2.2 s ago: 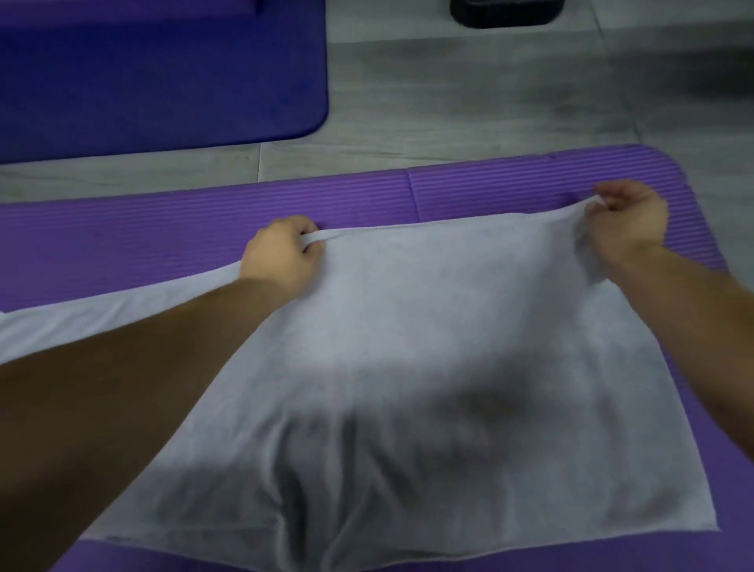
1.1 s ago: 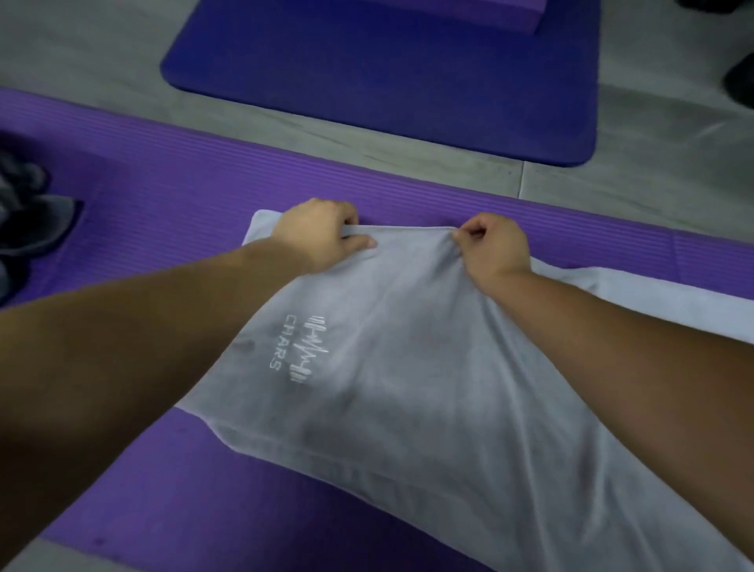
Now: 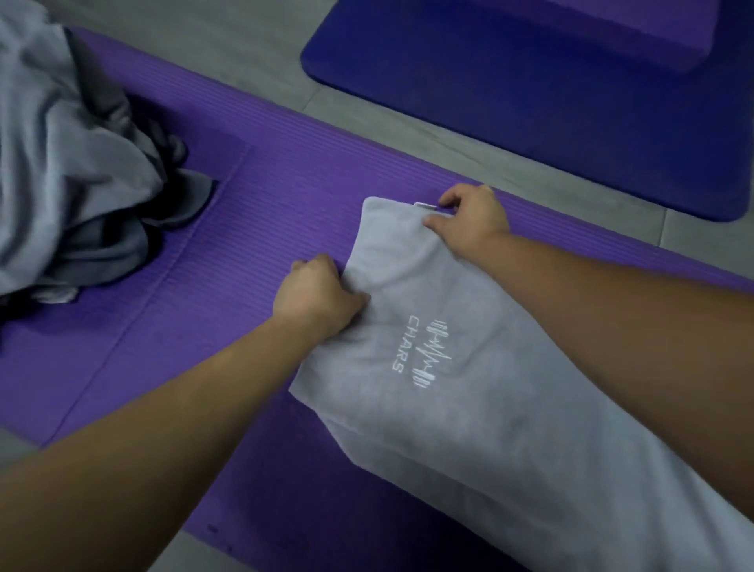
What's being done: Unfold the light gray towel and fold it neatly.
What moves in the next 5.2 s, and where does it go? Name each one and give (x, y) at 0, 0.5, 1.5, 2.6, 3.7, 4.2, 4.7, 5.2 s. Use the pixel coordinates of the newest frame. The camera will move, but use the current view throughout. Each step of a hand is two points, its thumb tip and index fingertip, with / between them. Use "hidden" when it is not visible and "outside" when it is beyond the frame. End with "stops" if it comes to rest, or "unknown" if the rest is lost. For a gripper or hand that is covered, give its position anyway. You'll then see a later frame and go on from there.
light gray towel: (518, 407) (515, 415) (483, 422) (606, 483) outside outside outside outside
left hand: (365, 293)/(335, 289) (341, 281)/(316, 309) (261, 430)/(233, 431) (377, 442)/(374, 456) outside outside outside outside
right hand: (426, 218)/(439, 207) (405, 239)/(412, 233) (353, 266)/(355, 253) (484, 214)/(498, 208) outside outside outside outside

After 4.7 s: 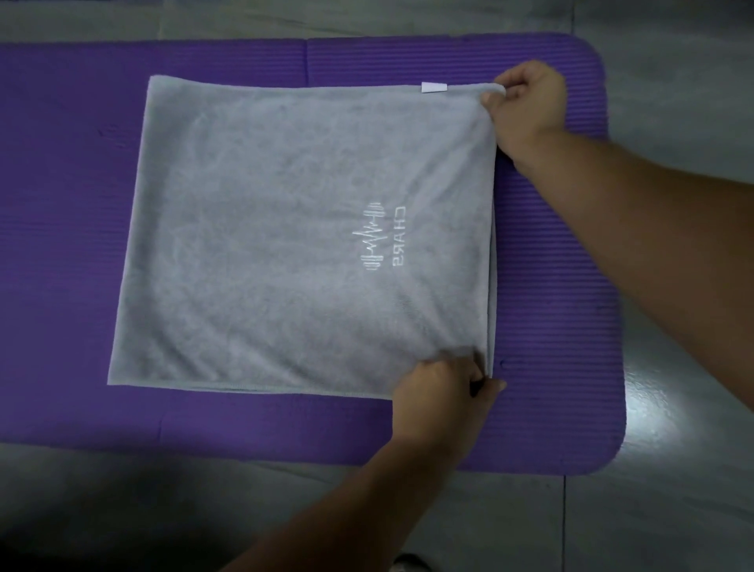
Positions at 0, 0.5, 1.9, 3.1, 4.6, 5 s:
light gray towel: (309, 236) (318, 252) (244, 283) (390, 241) (393, 259) (374, 269)
left hand: (502, 373)/(477, 400) (296, 248)/(294, 244) (133, 338)/(113, 349) (472, 349)/(450, 391) (303, 220)/(292, 231) (293, 179)/(271, 158)
right hand: (491, 93)/(495, 88) (467, 114)/(482, 94) (119, 96)/(167, 104) (477, 66)/(486, 60) (475, 127)/(500, 106) (431, 234)/(466, 242)

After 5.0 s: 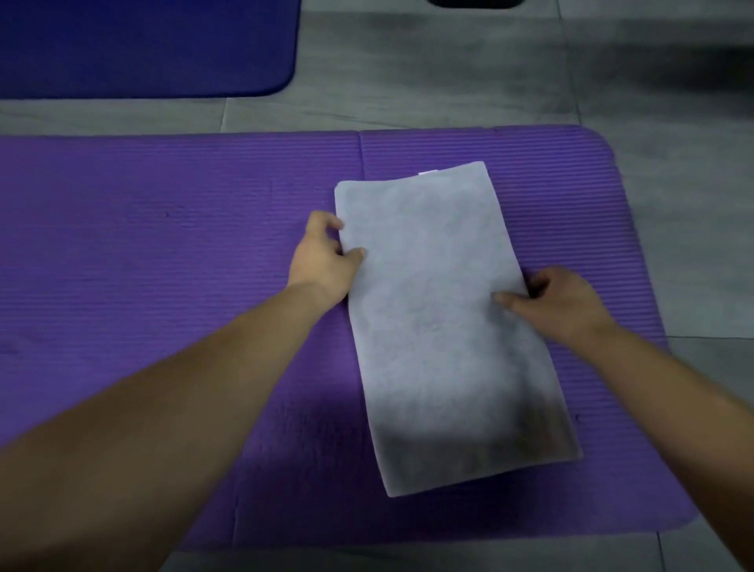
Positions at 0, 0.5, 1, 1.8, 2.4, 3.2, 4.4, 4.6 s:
light gray towel: (442, 330) (352, 292) (338, 288) (319, 303) (315, 327) (315, 323) (312, 320) (302, 306)
left hand: (362, 250)/(341, 232) (239, 316)/(240, 313) (196, 314)/(178, 303) (175, 352)/(164, 355) (183, 340)/(165, 320) (247, 369)/(250, 345) (240, 407)/(240, 399) (226, 363)/(228, 358)
right hand: (493, 295)/(524, 300) (393, 218)/(394, 212) (421, 310)/(432, 311) (451, 348)/(470, 366) (437, 332)/(456, 309) (378, 352)/(387, 328) (375, 397)/(382, 395) (376, 354)/(382, 350)

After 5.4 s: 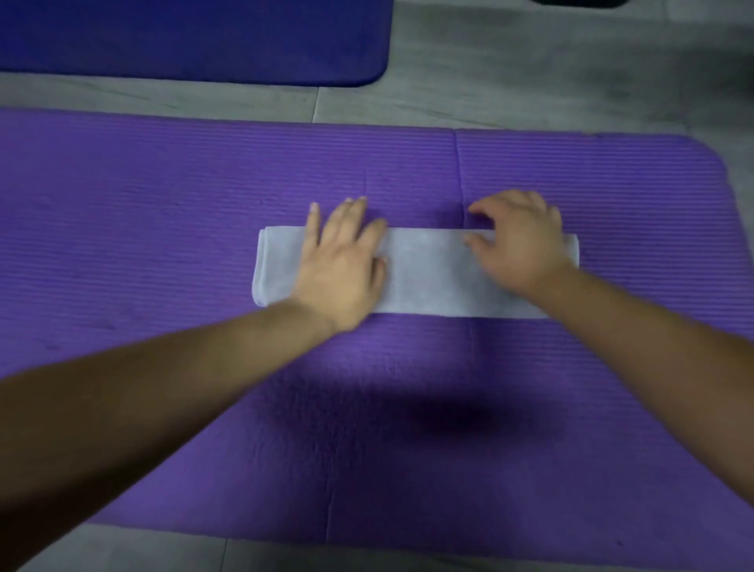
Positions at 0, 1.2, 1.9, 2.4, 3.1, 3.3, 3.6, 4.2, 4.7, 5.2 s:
light gray towel: (418, 272) (390, 269) (436, 267) (459, 258) (456, 262) (434, 267) (445, 268) (480, 270) (548, 266) (544, 297)
left hand: (378, 258)/(377, 227) (295, 265)/(261, 233) (308, 253)/(312, 252) (436, 307)/(438, 255) (422, 307)/(412, 247) (428, 317)/(412, 247) (412, 280)/(390, 233) (469, 234)/(430, 222) (544, 273)/(501, 249) (542, 294)/(467, 278)
right hand: (465, 234)/(471, 218) (399, 289)/(402, 254) (346, 306)/(345, 252) (436, 232)/(423, 248) (436, 269)/(463, 233) (434, 279)/(440, 229) (445, 283)/(456, 230) (498, 227)/(460, 254) (584, 249)/(583, 256) (575, 264)/(565, 272)

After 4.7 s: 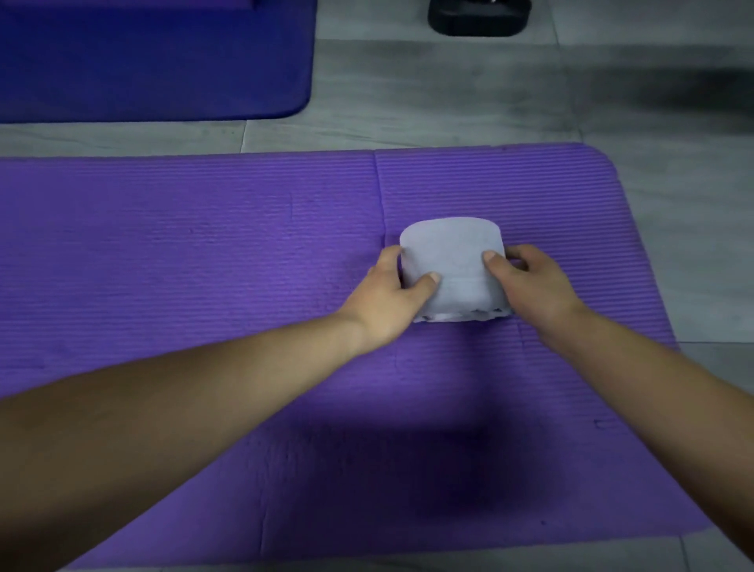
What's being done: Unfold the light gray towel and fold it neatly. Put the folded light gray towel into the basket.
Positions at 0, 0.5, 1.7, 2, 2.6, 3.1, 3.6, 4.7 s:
light gray towel: (455, 268) (452, 298) (286, 361) hidden hidden hidden hidden outside
left hand: (443, 275)/(414, 256) (442, 294)/(388, 286) (123, 335)/(204, 314) unknown
right hand: (484, 250)/(489, 256) (476, 264)/(470, 272) (409, 240)/(269, 291) unknown

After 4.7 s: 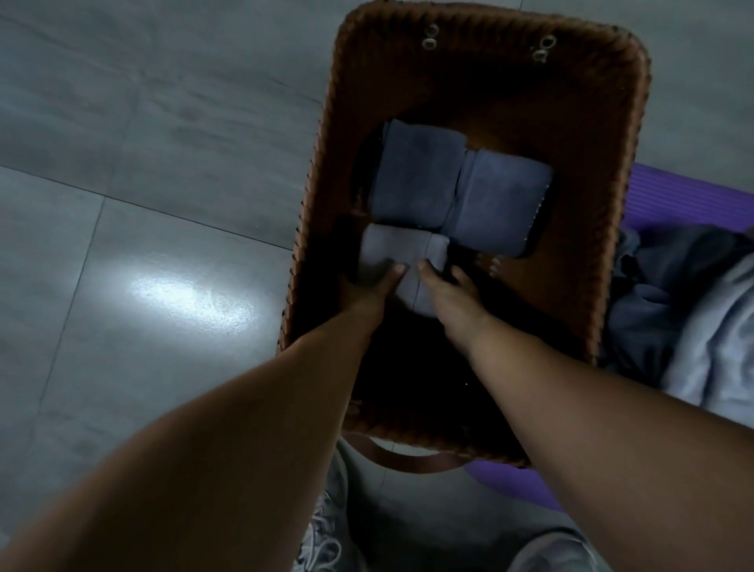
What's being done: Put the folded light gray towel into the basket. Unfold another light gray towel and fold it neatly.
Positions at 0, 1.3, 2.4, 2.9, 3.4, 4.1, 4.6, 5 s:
light gray towel: (403, 262) (404, 256) (440, 297) (440, 297) (440, 297) (440, 297) hidden hidden
light gray towel: (719, 342) (719, 342) outside outside outside outside outside outside
left hand: (405, 260)/(354, 265) (406, 257)/(374, 285) (719, 423)/(695, 361) outside outside outside outside outside
right hand: (416, 258)/(433, 263) (439, 274)/(459, 273) outside outside outside outside outside outside

